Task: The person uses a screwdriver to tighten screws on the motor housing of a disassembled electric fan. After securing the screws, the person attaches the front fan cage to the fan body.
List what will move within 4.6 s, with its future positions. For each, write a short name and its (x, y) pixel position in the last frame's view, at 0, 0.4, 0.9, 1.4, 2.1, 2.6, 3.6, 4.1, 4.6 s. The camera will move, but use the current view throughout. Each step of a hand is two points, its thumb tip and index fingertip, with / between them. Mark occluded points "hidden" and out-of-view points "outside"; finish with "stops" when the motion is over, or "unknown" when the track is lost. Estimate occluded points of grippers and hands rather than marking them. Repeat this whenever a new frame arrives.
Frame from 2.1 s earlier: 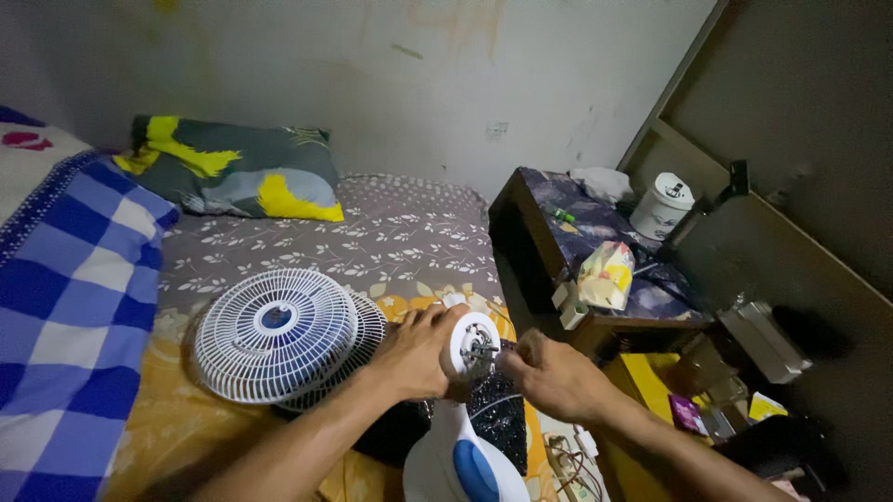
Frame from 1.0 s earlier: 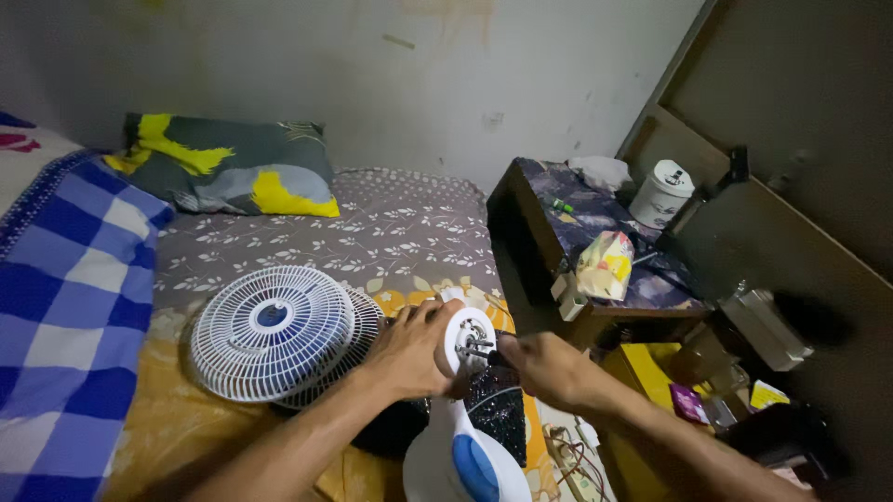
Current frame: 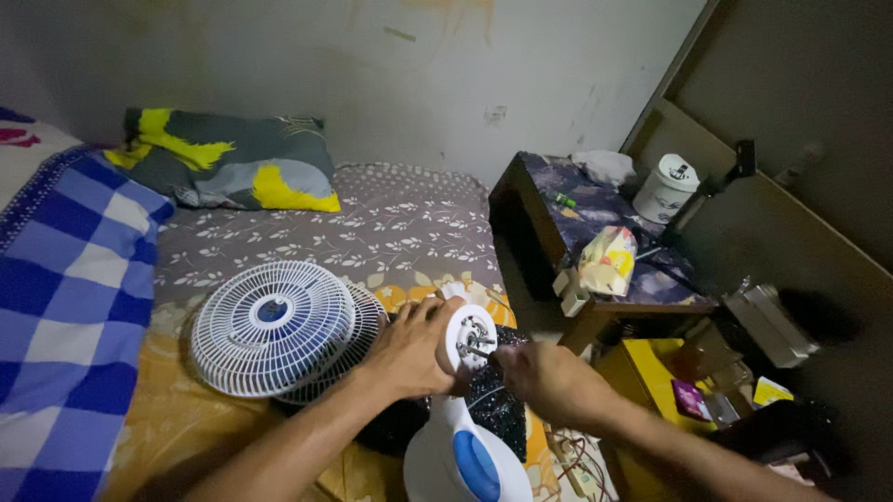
black-handled screwdriver: (495, 358) (496, 347) (505, 361) (504, 356) (508, 358) (505, 361) (537, 353) (530, 350) (530, 350)
left hand: (464, 388)/(455, 298) (459, 381)/(455, 296) (466, 384)/(458, 298) (461, 374)/(460, 300) (440, 380)/(464, 297) (473, 383)/(459, 303) (468, 398)/(463, 303) stops
right hand: (504, 362)/(520, 380) (524, 376)/(514, 339) (518, 377)/(529, 355) (491, 351)/(519, 357) (491, 367)/(517, 357) (505, 348)/(514, 385) (537, 371)/(537, 342) (532, 368)/(532, 342) (526, 359)/(546, 337)

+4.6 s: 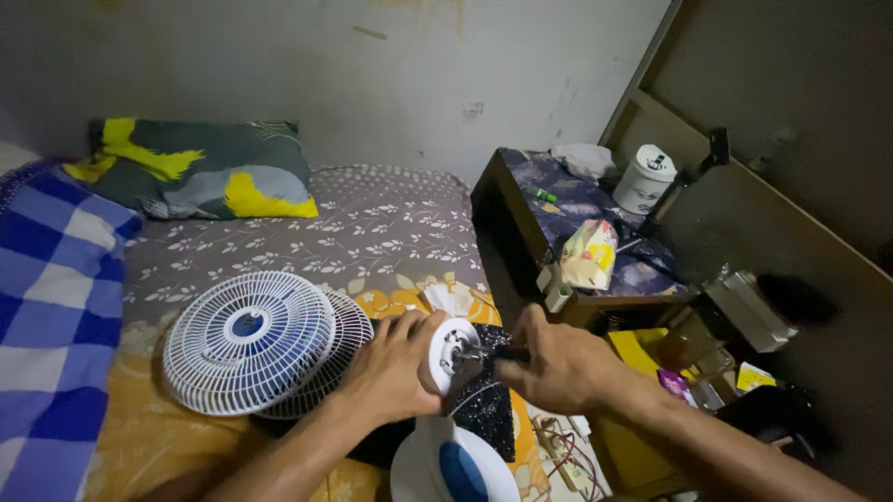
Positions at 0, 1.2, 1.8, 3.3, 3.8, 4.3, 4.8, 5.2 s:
white and blue fan body: (438, 425) (437, 429) (440, 432) (443, 438) (439, 442) (443, 445) stops
black-handled screwdriver: (509, 354) (502, 361) (496, 365) (497, 377) (501, 377) (514, 385) (526, 394) (529, 394)
left hand: (448, 406)/(439, 312) (444, 412)/(438, 316) (451, 417)/(449, 318) (437, 424)/(457, 332) (438, 430)/(458, 338) (449, 434)/(465, 339) (462, 448)/(474, 349) (461, 446)/(473, 347)
right hand: (505, 364)/(526, 340) (516, 384)/(520, 362) (501, 375)/(524, 372) (509, 396)/(521, 382) (497, 371)/(514, 409) (522, 410)/(526, 371) (523, 407)/(536, 390) (528, 414)/(534, 372)

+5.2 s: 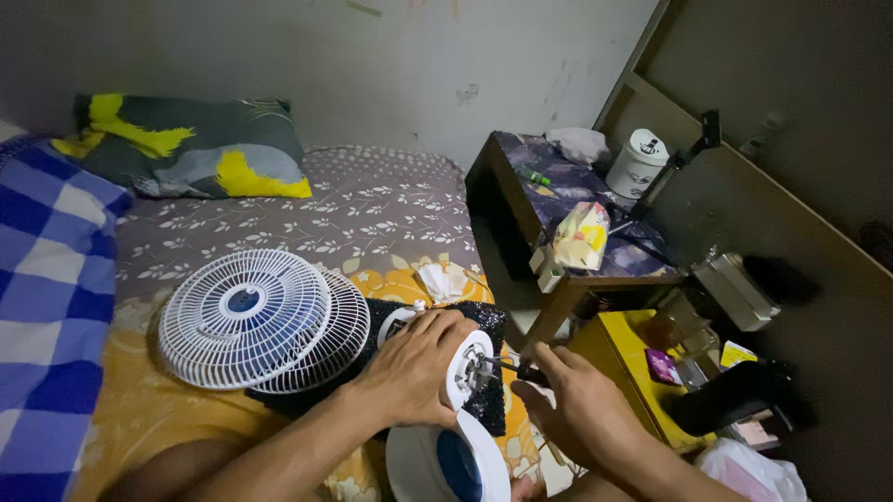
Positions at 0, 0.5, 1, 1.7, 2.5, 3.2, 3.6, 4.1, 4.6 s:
white and blue fan body: (445, 423) (444, 417) (442, 417) (437, 411) (442, 411) (413, 400) stops
black-handled screwdriver: (525, 371) (516, 365) (517, 366) (501, 354) (501, 363) (488, 345) (448, 331) (440, 329) (439, 327)
left hand: (457, 419)/(471, 325) (446, 410)/(463, 319) (446, 412)/(460, 320) (434, 402)/(447, 306) (439, 409)/(451, 314) (378, 381)/(409, 290) (375, 381)/(401, 285) (373, 383)/(399, 289) (377, 383)/(398, 294)
right hand: (523, 389)/(530, 349) (531, 411)/(512, 376) (520, 375)/(525, 361) (498, 372)/(510, 354) (500, 354)/(507, 391) (462, 356)/(460, 363) (425, 337)/(420, 323) stops

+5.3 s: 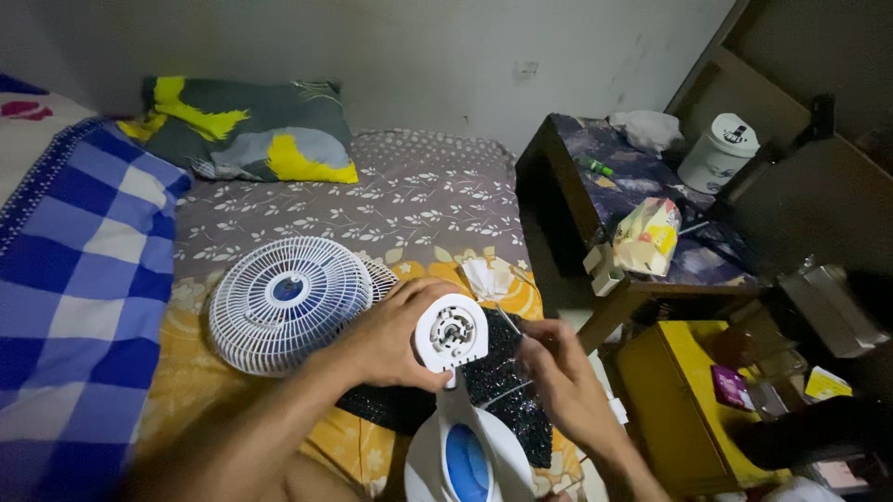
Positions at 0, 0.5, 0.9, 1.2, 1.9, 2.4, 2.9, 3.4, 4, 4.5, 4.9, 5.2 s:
black-handled screwdriver: (519, 335) (549, 362) (550, 369) (544, 362) (532, 348) (531, 353) (538, 344) (533, 339) (546, 334) (524, 317) (521, 322) (512, 317)
left hand: (442, 383)/(460, 294) (469, 396)/(491, 299) (473, 399)/(495, 302) (472, 393)/(495, 301) (473, 387)/(493, 298) (466, 393)/(493, 300) (468, 389)/(490, 296) (467, 384)/(487, 293) stops
right hand: (527, 341)/(520, 334) (543, 382)/(550, 352) (541, 388)/(552, 362) (544, 383)/(549, 358) (535, 358)/(545, 356) (550, 390)/(521, 347) (548, 358)/(550, 343) (546, 359)/(549, 329) (522, 344)/(525, 328) (502, 330)/(508, 326) (507, 334)/(504, 324) (504, 341)/(511, 325)

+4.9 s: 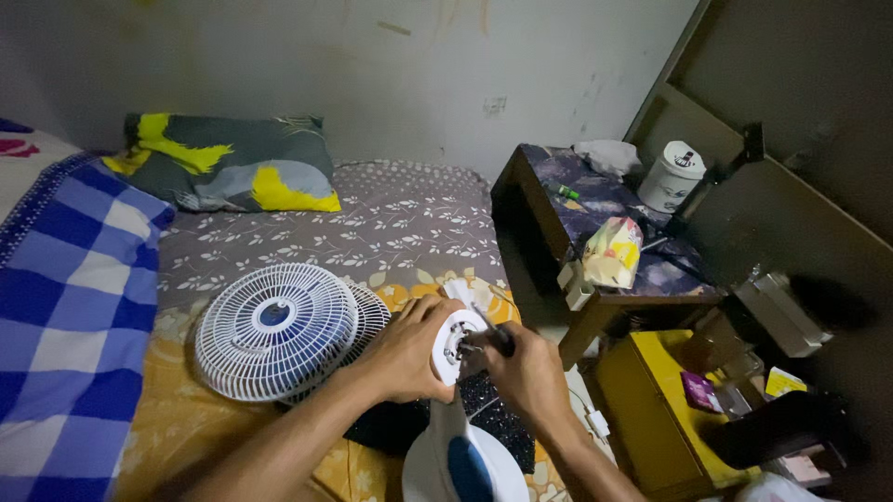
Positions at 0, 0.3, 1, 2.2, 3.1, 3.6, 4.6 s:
black-handled screwdriver: (498, 335) (490, 331) (496, 320) (538, 379) (535, 364) (502, 334) (490, 342)
right hand: (486, 346)/(483, 337) (484, 353)/(490, 338) (479, 348)/(488, 335) (522, 394)/(522, 395) (512, 374)/(512, 373) (480, 347)/(478, 344) (481, 354)/(485, 339)

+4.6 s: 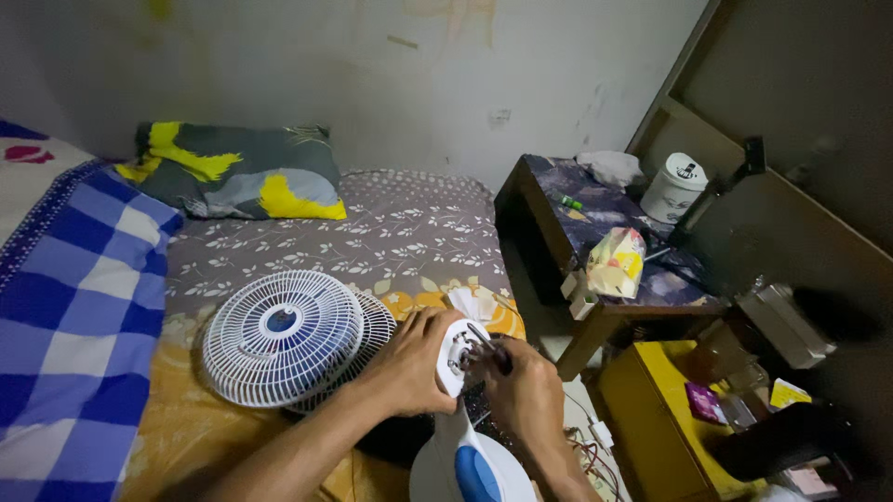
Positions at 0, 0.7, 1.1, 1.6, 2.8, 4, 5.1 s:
black-handled screwdriver: (495, 354) (497, 360) (492, 356) (496, 357) (493, 352) (516, 369) (512, 365)
right hand: (487, 366)/(491, 351) (485, 370)/(492, 354) (485, 371)/(494, 347) (484, 373)/(491, 349) (487, 366)/(495, 343) (520, 386)/(538, 387) (524, 374)/(538, 357)

